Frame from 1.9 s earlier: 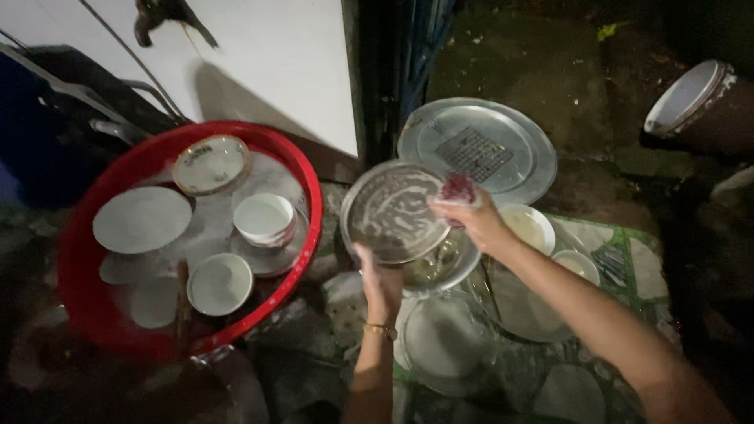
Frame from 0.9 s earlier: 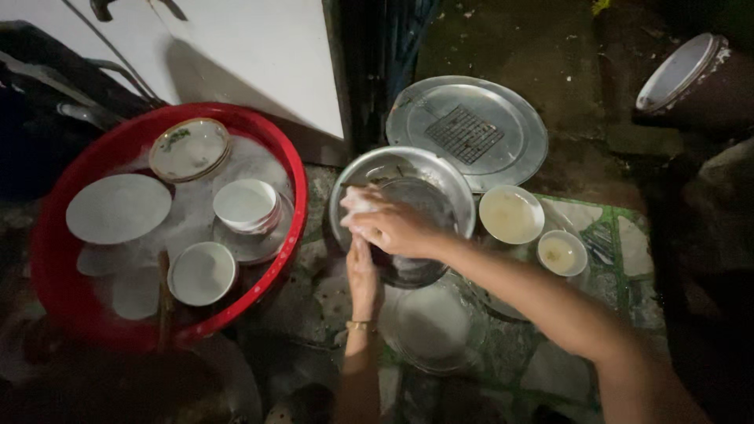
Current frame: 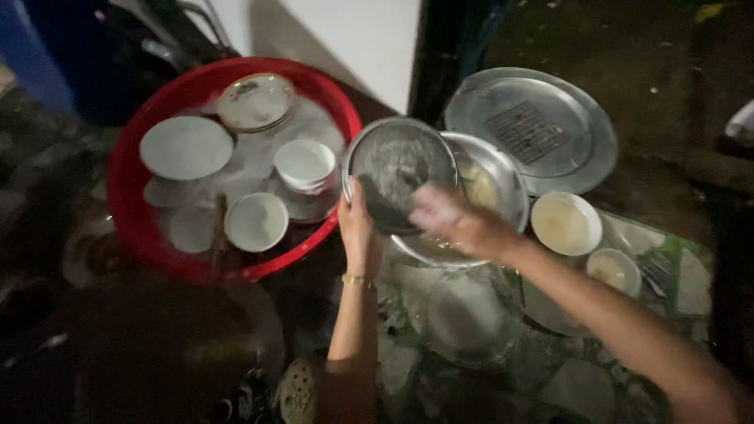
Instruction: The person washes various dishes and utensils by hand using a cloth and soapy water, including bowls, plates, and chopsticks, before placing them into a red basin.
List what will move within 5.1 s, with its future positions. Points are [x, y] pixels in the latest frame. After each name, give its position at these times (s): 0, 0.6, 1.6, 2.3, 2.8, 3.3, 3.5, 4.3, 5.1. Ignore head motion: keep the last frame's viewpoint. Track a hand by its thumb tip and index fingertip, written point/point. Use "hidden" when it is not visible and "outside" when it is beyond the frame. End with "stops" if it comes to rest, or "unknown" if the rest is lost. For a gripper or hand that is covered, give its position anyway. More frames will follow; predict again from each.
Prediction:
round metal mesh strainer: [401, 174] [174, 128] [150, 228] [154, 212] stops
dark red scrubbing cloth: [431, 207] [411, 208] [406, 240] [470, 194] [573, 236] [562, 243] [563, 247] [551, 244] [512, 182]
bunch of wooden chopsticks: hidden [449, 187] [449, 187] [449, 187] [449, 187] [468, 214] [481, 208] [452, 212] [506, 219]
left hand: [353, 185]/[367, 185] [157, 96]/[140, 97] [122, 198]/[117, 205] [329, 131]/[329, 121] [439, 204]/[445, 181] [437, 235]/[435, 231] [449, 214]/[461, 205] [422, 235]/[420, 231] [495, 240]/[497, 250]
right hand: [433, 218]/[427, 200] [423, 178]/[413, 174] [406, 214]/[397, 217] [458, 176]/[456, 187] [558, 230]/[552, 224] [552, 240]/[544, 236] [549, 242]/[544, 237] [540, 236]/[532, 234] [509, 168]/[512, 164]

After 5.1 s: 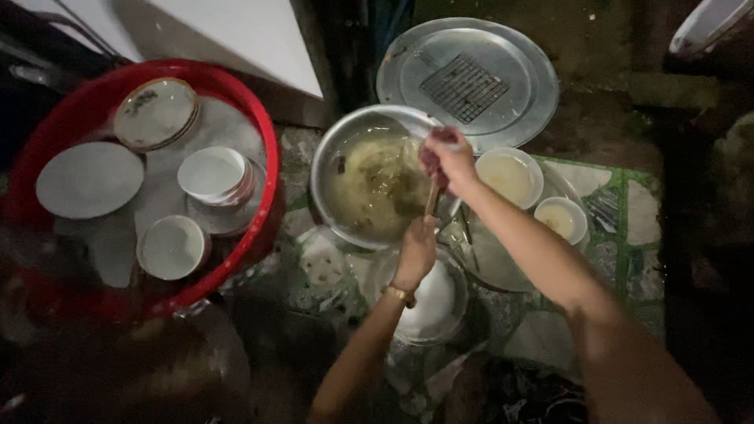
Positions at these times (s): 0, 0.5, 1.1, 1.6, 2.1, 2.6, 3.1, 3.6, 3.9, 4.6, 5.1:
dark red scrubbing cloth: [439, 153] [469, 134] [426, 190] [412, 188] [492, 116] [494, 109] [438, 184] [379, 169] [308, 150] [318, 147] [296, 143]
bunch of wooden chopsticks: [432, 198] [453, 192] [419, 165] [402, 156] [426, 176] [436, 174] [429, 152] [362, 200] [261, 138] [297, 177] [296, 185]
left hand: [430, 219]/[437, 227] [445, 219]/[448, 239] [412, 205]/[426, 216] [411, 200]/[422, 206] [425, 214]/[430, 226] [433, 217]/[441, 235] [422, 216]/[415, 206] [311, 231]/[316, 208] [269, 180]/[281, 186] [292, 220]/[295, 224] [301, 227]/[302, 222]
right hand: [434, 138]/[437, 133] [458, 134]/[460, 133] [415, 188]/[417, 179] [406, 205]/[406, 169] [494, 97]/[485, 101] [502, 77]/[499, 78] [423, 185]/[421, 170] [375, 185]/[358, 173] [325, 128]/[299, 130] [310, 116]/[303, 118] [286, 133]/[285, 141]

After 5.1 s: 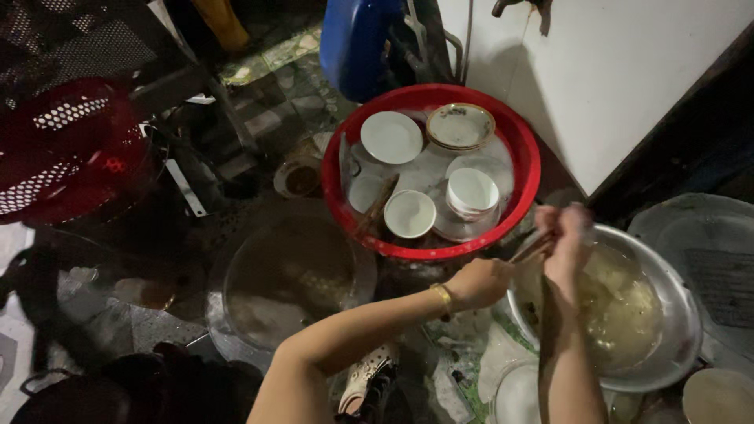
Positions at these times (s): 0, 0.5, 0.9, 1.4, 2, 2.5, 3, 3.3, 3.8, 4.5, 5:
dark red scrubbing cloth: [568, 224] [514, 229] [530, 235] [585, 238] [567, 231] [563, 238] [570, 249] [562, 261] [579, 265] outside outside
bunch of wooden chopsticks: [530, 250] [500, 244] [495, 211] [509, 223] [505, 220] [518, 250] [527, 272] [427, 186] [431, 161] [451, 163] [451, 163]
left hand: [506, 280]/[507, 277] [488, 275]/[496, 261] [489, 245]/[490, 247] [490, 261]/[501, 247] [490, 251]/[492, 253] [489, 274]/[495, 282] [492, 287]/[483, 306] [427, 208]/[421, 207] [445, 208]/[436, 187] [551, 308]/[559, 303] [616, 339]/[616, 338]
right hand: [568, 211]/[560, 215] [507, 221]/[504, 211] [557, 222]/[541, 212] [587, 215]/[572, 211] [574, 216]/[564, 207] [576, 218]/[561, 209] [582, 233]/[575, 231] [579, 246]/[564, 243] [594, 244]/[574, 242] outside outside

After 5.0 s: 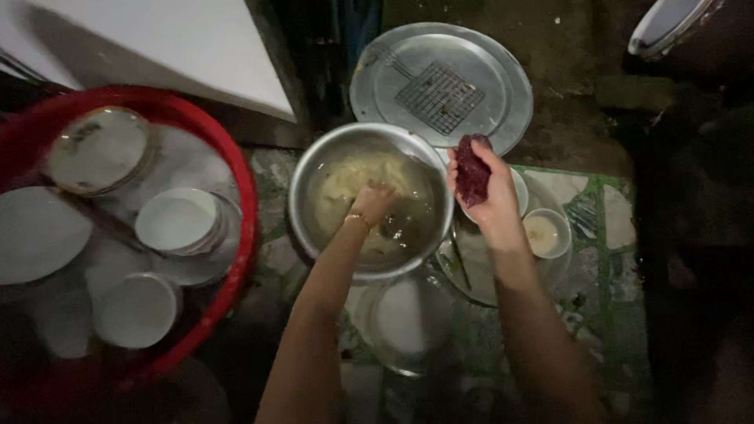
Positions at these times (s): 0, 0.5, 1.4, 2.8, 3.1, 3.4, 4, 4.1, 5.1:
dark red scrubbing cloth: [471, 171] [468, 183] [425, 149] [379, 177] [426, 159] [377, 170] [359, 175] [374, 156] [358, 194]
metal spoons: hidden hidden [386, 202] [366, 194] [379, 181] [363, 198] [355, 204] [357, 200] hidden
left hand: [389, 202]/[390, 199] [369, 187]/[366, 182] [371, 221]/[374, 227] [368, 213]/[366, 211] [370, 220]/[379, 209] [365, 214]/[375, 207] [357, 214]/[363, 196] [359, 213]/[365, 197] [223, 147]/[220, 138]
right hand: [478, 146]/[457, 153] [473, 160]/[459, 163] [407, 143]/[418, 120] [368, 171]/[362, 162] [418, 141]/[396, 142] [371, 164]/[375, 149] [352, 166]/[361, 143] [366, 153]/[368, 137] [361, 178]/[347, 174]

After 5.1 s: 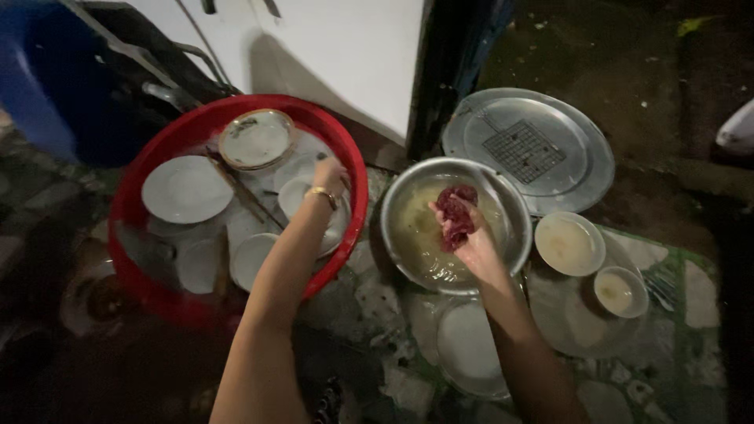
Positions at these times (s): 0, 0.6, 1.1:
dark red scrubbing cloth: [456, 214] [532, 205] [537, 220]
left hand: [342, 162]/[340, 155] [396, 178]/[394, 146] [437, 223]/[433, 219]
right hand: [463, 201]/[450, 196] [532, 202]/[534, 183] [547, 210]/[533, 208]

